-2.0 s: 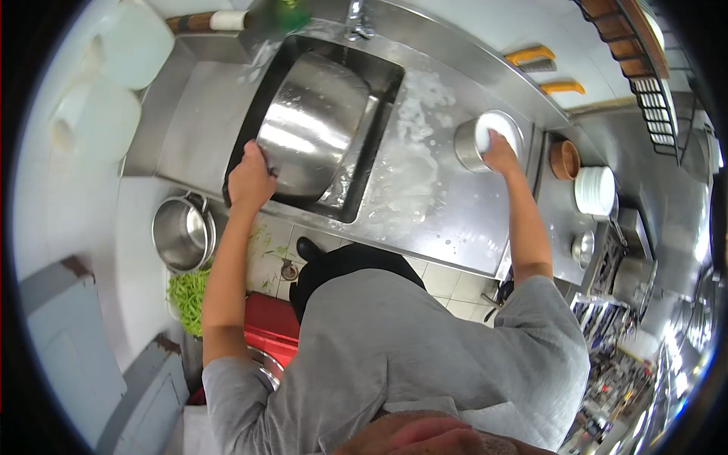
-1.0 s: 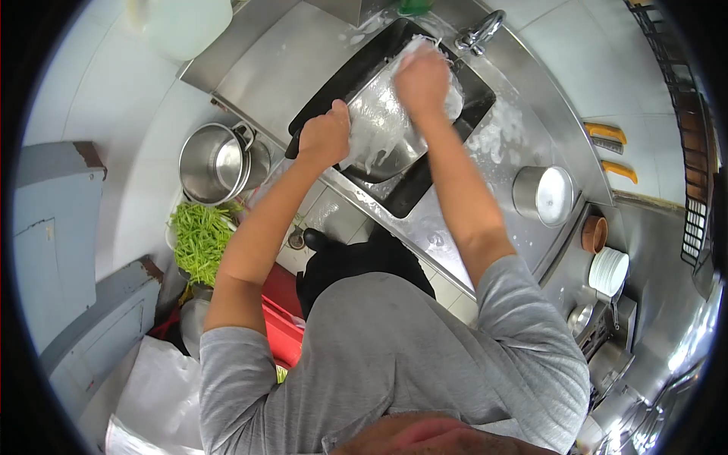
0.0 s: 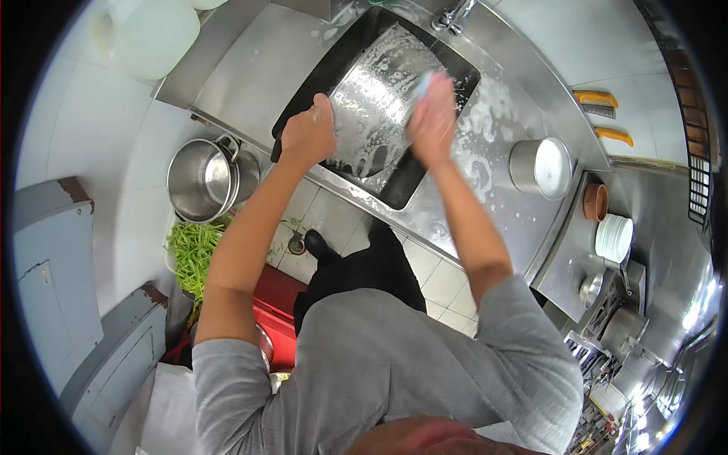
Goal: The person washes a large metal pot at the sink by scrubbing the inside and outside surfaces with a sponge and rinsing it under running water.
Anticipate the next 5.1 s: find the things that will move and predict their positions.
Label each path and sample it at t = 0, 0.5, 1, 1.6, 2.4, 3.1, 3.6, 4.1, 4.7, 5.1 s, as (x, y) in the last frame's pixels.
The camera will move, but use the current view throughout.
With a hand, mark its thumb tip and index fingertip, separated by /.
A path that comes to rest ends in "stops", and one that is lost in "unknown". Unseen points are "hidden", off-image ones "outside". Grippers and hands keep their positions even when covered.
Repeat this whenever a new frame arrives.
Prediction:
large stainless steel pot: (387, 102) (381, 105) (380, 105) (375, 103) (367, 107) (372, 104) (377, 98) (373, 99) stops
blue soapy sponge: (425, 86) (379, 95) hidden hidden (364, 73) (403, 110) (359, 160) (437, 84) (371, 80) (379, 43)
left hand: (321, 122)/(316, 107) (322, 129)/(318, 109) (310, 140)/(311, 135) (307, 136)/(308, 133) (309, 145)/(309, 138) (309, 138)/(309, 133) (310, 131)/(309, 130) (309, 135)/(308, 133) stops
right hand: (422, 97)/(435, 76) (385, 111)/(381, 84) (328, 175)/(317, 164) (324, 169)/(312, 158) (361, 104)/(358, 90) (381, 155)/(371, 145) (374, 178)/(352, 169) (428, 104)/(434, 80) (374, 97)/(380, 65) (374, 60)/(389, 33)

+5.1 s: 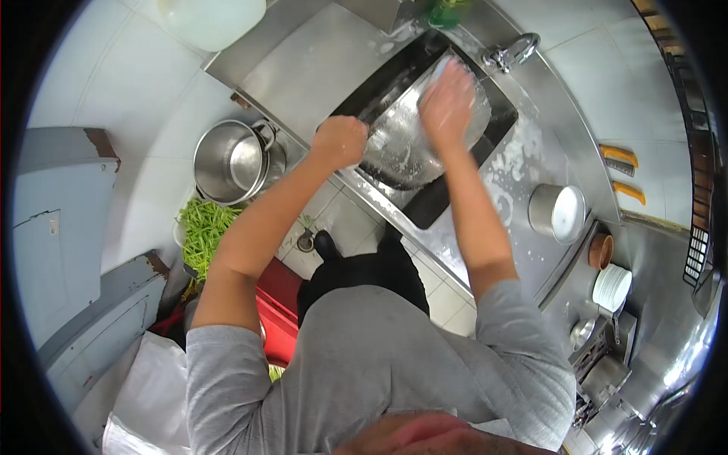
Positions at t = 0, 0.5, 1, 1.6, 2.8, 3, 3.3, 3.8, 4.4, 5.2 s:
large stainless steel pot: (419, 123) (417, 123) (420, 110) (419, 111) (469, 143) (473, 156) (521, 166) (451, 133) (442, 132) (427, 134)
blue soapy sponge: (441, 72) (441, 70) (440, 115) (434, 72) (540, 121) (534, 114) (559, 105) (581, 197) (524, 137) (484, 79)
left hand: (353, 145)/(354, 142) (352, 138)/(353, 136) (343, 130)/(342, 129) (337, 123)/(335, 122) (487, 115)/(515, 113) (497, 150)/(524, 146) (477, 157)/(510, 151) (410, 118)/(428, 117) (405, 100)/(388, 122) (400, 96)/(382, 120)
right hand: (433, 87)/(452, 65) (428, 84)/(438, 64) (427, 133)/(431, 105) (412, 87)/(431, 66) (547, 116)/(545, 111) (545, 108)/(537, 102) (567, 98)/(561, 86) (580, 195)/(587, 198) (518, 146)/(534, 126) (462, 95)/(473, 85)

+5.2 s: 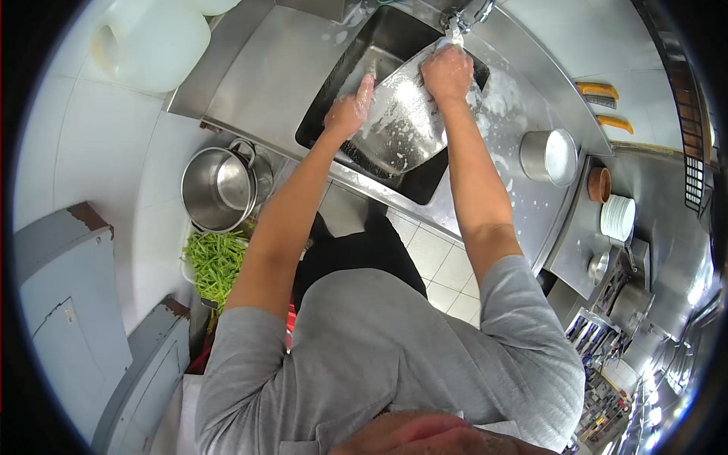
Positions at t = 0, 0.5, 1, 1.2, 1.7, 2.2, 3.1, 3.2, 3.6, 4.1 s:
large stainless steel pot: (404, 111) (419, 105) (419, 110) (416, 105) (411, 107) (418, 104) stops
blue soapy sponge: (448, 44) (383, 93) (400, 75) (388, 85) (458, 82) (407, 140) (449, 121) (415, 152) (451, 129) (461, 105)
left hand: (368, 82)/(356, 108) (362, 76)/(361, 111) (382, 147)/(349, 105) (373, 154)/(346, 108) stops
right hand: (429, 66)/(438, 52) (374, 118)/(380, 93) (396, 91)/(409, 80) (380, 102)/(385, 85) (451, 91)/(463, 81) (420, 147)/(424, 135) (443, 132)/(456, 122) (420, 165)/(424, 158) (447, 140)/(459, 129) (456, 115)/(469, 106)

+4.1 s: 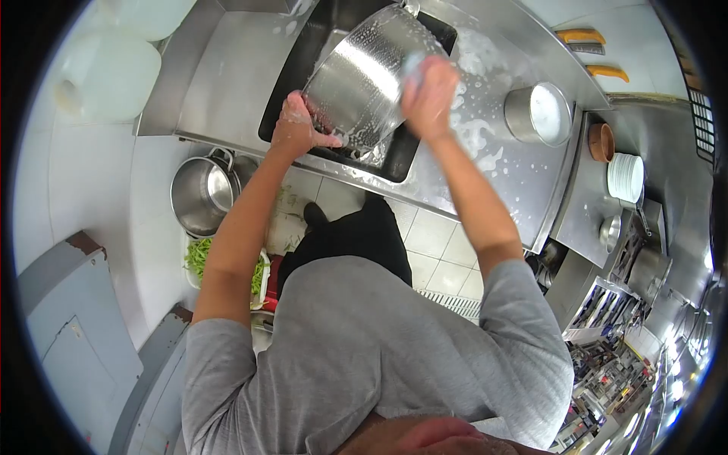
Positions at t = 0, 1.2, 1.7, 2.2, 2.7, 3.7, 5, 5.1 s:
blue soapy sponge: (414, 68) (425, 54) (363, 109) (359, 131) (421, 45) (420, 35) (361, 41) (415, 29)
left hand: (336, 138)/(305, 100) (336, 140)/(303, 99) (334, 143)/(303, 99) (325, 142)/(299, 100) (326, 143)/(300, 99) (326, 141)/(297, 92) (350, 58)/(331, 65) (363, 43)/(339, 52)
right hand: (410, 80)/(422, 68) (416, 66)/(426, 55) (380, 110)/(383, 93) (376, 147)/(372, 134) (405, 63)/(416, 51) (411, 36)/(421, 30) (358, 50)/(367, 33) (409, 37)/(419, 26)

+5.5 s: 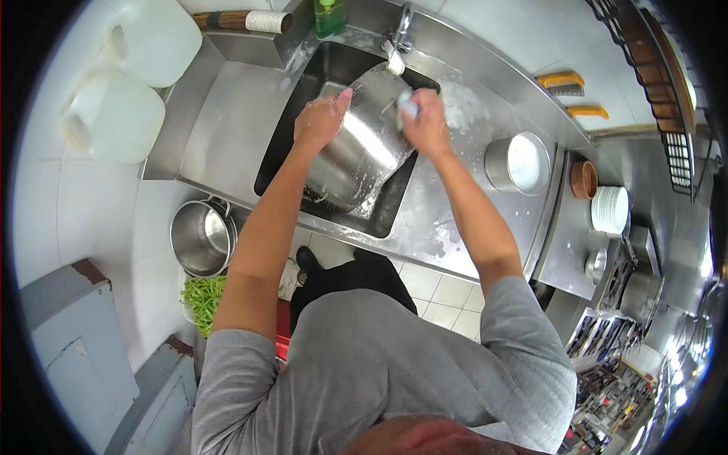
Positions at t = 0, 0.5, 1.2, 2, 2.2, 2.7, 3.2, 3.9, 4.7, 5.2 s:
blue soapy sponge: (407, 105) (396, 100) (403, 96) (352, 187) (422, 120) (372, 135) (307, 166) (371, 98) (351, 140) (412, 115)
left hand: (347, 88)/(333, 103) (346, 91)/(332, 104) (347, 92)/(334, 106) (350, 95)/(336, 108) (346, 91)/(333, 106) (349, 90)/(335, 104) (352, 91)/(342, 107) (352, 85)/(357, 102) (345, 75)/(341, 95) (350, 82)/(343, 98)
right hand: (400, 109)/(409, 101) (390, 107)/(397, 100) (396, 107)/(403, 101) (364, 189)/(365, 181) (413, 128)/(423, 119) (372, 147)/(375, 133) (319, 182)/(313, 169) (363, 119)/(365, 101) (366, 150)/(358, 129) (410, 128)/(416, 110)

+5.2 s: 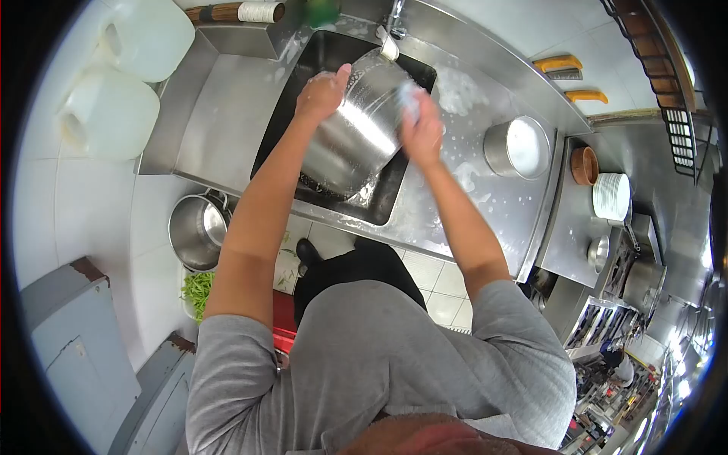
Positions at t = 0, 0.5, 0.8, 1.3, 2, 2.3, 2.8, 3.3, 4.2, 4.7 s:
large stainless steel pot: (355, 125) (378, 139) (374, 137) (382, 146) (383, 141) (365, 140) (378, 141) (381, 144) (372, 154) (368, 159)
blue soapy sponge: (408, 99) (397, 109) (416, 94) (469, 132) (506, 119) (417, 116) (401, 109) (372, 164) (416, 128) (441, 109)
left hand: (344, 68)/(337, 84) (352, 128)/(342, 132) (358, 173)/(341, 171) (400, 63)/(401, 48) (394, 60)/(382, 61) (381, 52)/(375, 52) (403, 61)/(392, 57) (404, 66)/(392, 62) (392, 47)/(388, 47) (400, 60)/(389, 59)
right hand: (406, 111)/(412, 94) (406, 113)/(409, 97) (416, 103)/(419, 89) (480, 130)/(478, 122) (495, 126)/(507, 120) (419, 138)/(423, 117) (411, 125)/(399, 100) (372, 196)/(374, 165) (368, 157)/(358, 130) (432, 116)/(441, 102)

